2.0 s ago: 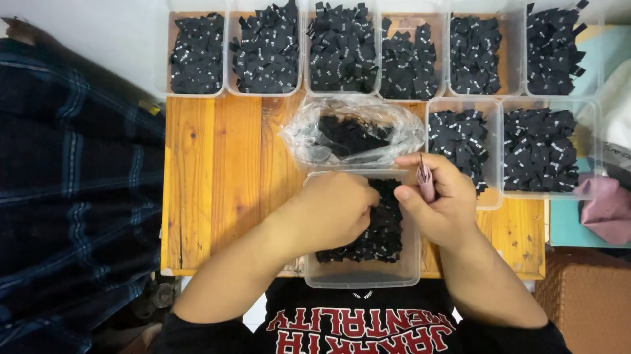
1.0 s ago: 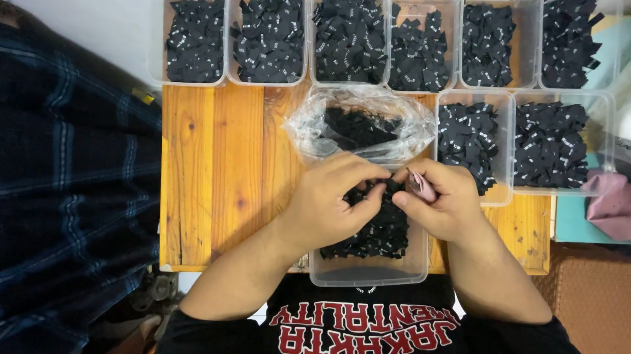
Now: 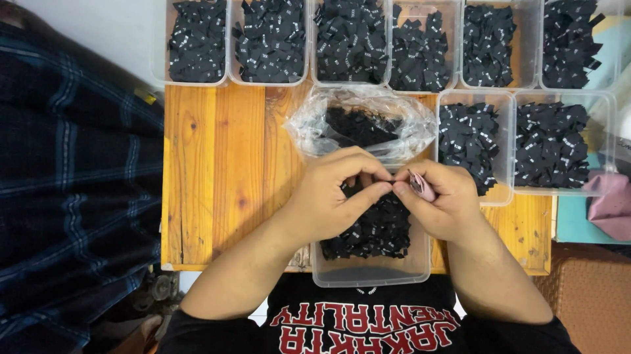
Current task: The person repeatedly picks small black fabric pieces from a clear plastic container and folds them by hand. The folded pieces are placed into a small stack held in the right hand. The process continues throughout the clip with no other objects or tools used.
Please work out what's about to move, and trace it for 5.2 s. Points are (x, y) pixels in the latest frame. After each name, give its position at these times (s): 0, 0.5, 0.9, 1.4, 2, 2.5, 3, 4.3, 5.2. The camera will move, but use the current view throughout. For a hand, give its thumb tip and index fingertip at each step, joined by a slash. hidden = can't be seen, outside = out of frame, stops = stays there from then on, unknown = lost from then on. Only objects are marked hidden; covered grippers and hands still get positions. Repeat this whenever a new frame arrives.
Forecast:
pink-handled thread snips: (421, 186) (425, 182) (416, 173) (398, 180) stops
small black fabric label: (392, 182) (392, 177) (374, 161) (372, 164) (375, 164) (376, 165) (376, 165) (381, 170) (381, 169)
left hand: (390, 182)/(393, 177) (387, 176)/(390, 171) (369, 160)/(373, 160) (365, 165)/(371, 164) (369, 164)/(374, 164) (372, 166)/(374, 161) (372, 164)/(374, 161) (378, 168)/(379, 170) (378, 166)/(378, 170)
right hand: (396, 181)/(397, 180) (398, 179)/(399, 178) (412, 181)/(398, 165) (392, 186)/(388, 178) (394, 178)/(387, 173) stops

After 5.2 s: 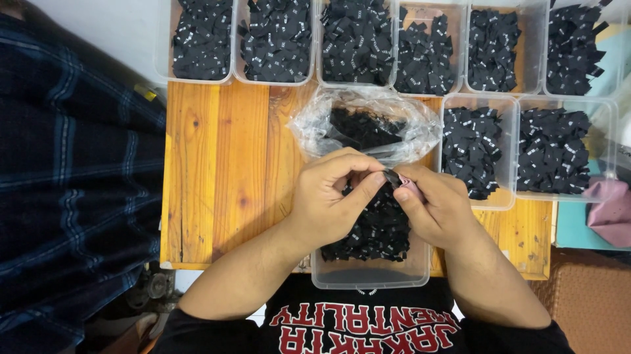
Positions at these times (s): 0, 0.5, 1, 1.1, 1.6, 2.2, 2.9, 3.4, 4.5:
pink-handled thread snips: (405, 184) (404, 183) (407, 183) (407, 184) (408, 183) (426, 180) (426, 185) stops
small black fabric label: (386, 173) (386, 173) (386, 174) (387, 175) (389, 174) (388, 174) (399, 178) stops
left hand: (384, 170)/(384, 174) (384, 170)/(384, 174) (385, 173)/(385, 177) (384, 173)/(385, 177) (385, 173)/(387, 178) (387, 173)/(388, 169) (389, 179)/(391, 170) (394, 182)/(393, 177) (394, 180)/(399, 170)
right hand: (397, 181)/(391, 177) (395, 181)/(390, 176) (399, 184)/(392, 179) (396, 183)/(391, 177) (397, 180)/(390, 177) (409, 189)/(402, 173) (400, 185)/(404, 174) (406, 182)/(407, 177) (403, 182)/(404, 179)

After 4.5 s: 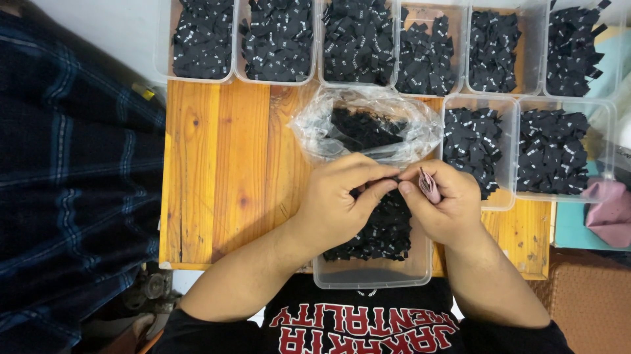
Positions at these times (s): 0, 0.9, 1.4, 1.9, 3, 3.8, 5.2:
pink-handled thread snips: (428, 186) (410, 179) stops
small black fabric label: (397, 180) (381, 166) (386, 172) (388, 173) stops
left hand: (395, 180)/(400, 170) (378, 165)/(380, 163) (384, 171)/(385, 168) (385, 171)/(387, 170) (387, 172)/(387, 171) (386, 172)/(386, 172) (388, 174)/(389, 176)
right hand: (404, 181)/(404, 179) (407, 179)/(393, 166) (400, 184)/(393, 175) (402, 185)/(395, 177) stops

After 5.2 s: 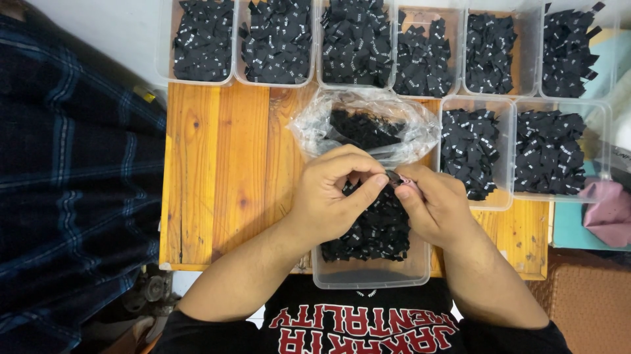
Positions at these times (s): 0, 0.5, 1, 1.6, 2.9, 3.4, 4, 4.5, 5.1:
pink-handled thread snips: (407, 183) (405, 181) (406, 183) (421, 169) (422, 172) (421, 175) (421, 174) (433, 172) (433, 176)
small black fabric label: (388, 175) (386, 171) (388, 173) (382, 162) hidden hidden hidden hidden hidden
small black fabric label: hidden hidden hidden hidden hidden hidden hidden (412, 189) (403, 174)
left hand: (385, 174)/(387, 176) (383, 171)/(384, 164) (386, 174)/(386, 170) (375, 167)/(382, 148) (383, 219)/(383, 222) (381, 215)/(381, 218) (386, 224)/(393, 214) (410, 191)/(414, 184) (415, 182)/(413, 159)
right hand: (400, 180)/(393, 181) (401, 182)/(395, 176) (399, 184)/(393, 178) (421, 175)/(402, 167) (427, 181)/(406, 170) (425, 180)/(405, 170) (426, 180)/(405, 171) (446, 177)/(416, 161) (410, 174)/(413, 166)

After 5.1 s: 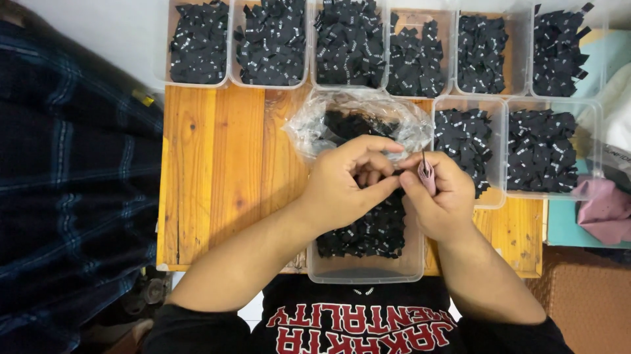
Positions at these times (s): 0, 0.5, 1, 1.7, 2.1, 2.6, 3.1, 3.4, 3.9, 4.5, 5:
pink-handled thread snips: (427, 174) (441, 170) (438, 171) (440, 170) (437, 171) (434, 177) (441, 169) (436, 170) (435, 172) (410, 179) (408, 182)
small black fabric label: (397, 172) (406, 173) (404, 171) (410, 171) (402, 174) (401, 175) (404, 171) (400, 170) (403, 168) (385, 157) (387, 163)
left hand: (408, 179)/(406, 156) (405, 183)/(409, 157) (405, 182)/(406, 160) (394, 173)/(416, 178) (402, 174)/(402, 174) (401, 176)/(402, 141) (399, 175)/(401, 140) (401, 173)/(402, 146) (399, 168)/(404, 163) (381, 152)/(387, 149) (382, 157)/(388, 156)
right hand: (404, 172)/(407, 164) (416, 163)/(414, 164) (412, 166)/(412, 165) (415, 164)/(414, 162) (413, 169)/(410, 161) (402, 175)/(406, 168) (415, 165)/(408, 162) (404, 163)/(407, 160) (406, 167)/(410, 163) (397, 180)/(390, 164) (394, 184)/(390, 168)

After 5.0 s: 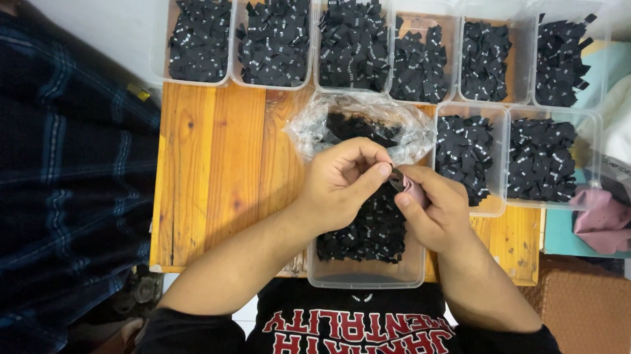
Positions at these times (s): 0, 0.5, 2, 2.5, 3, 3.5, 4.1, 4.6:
pink-handled thread snips: (411, 188) (413, 188) (417, 183) (421, 182) (417, 184) (431, 183) (420, 181) (415, 183)
left hand: (387, 163)/(393, 162) (390, 164)/(395, 166) (399, 166)/(400, 172) (400, 163)/(399, 172) (396, 166)/(398, 174) (396, 167)/(400, 172) (391, 160)/(395, 162) (395, 164)/(400, 162)
right hand: (397, 190)/(393, 174) (401, 185)/(396, 177) (403, 182)/(398, 173) (409, 179)/(401, 172) (404, 182)/(399, 174) (414, 183)/(408, 166) (412, 184)/(401, 176) (407, 186)/(401, 181)

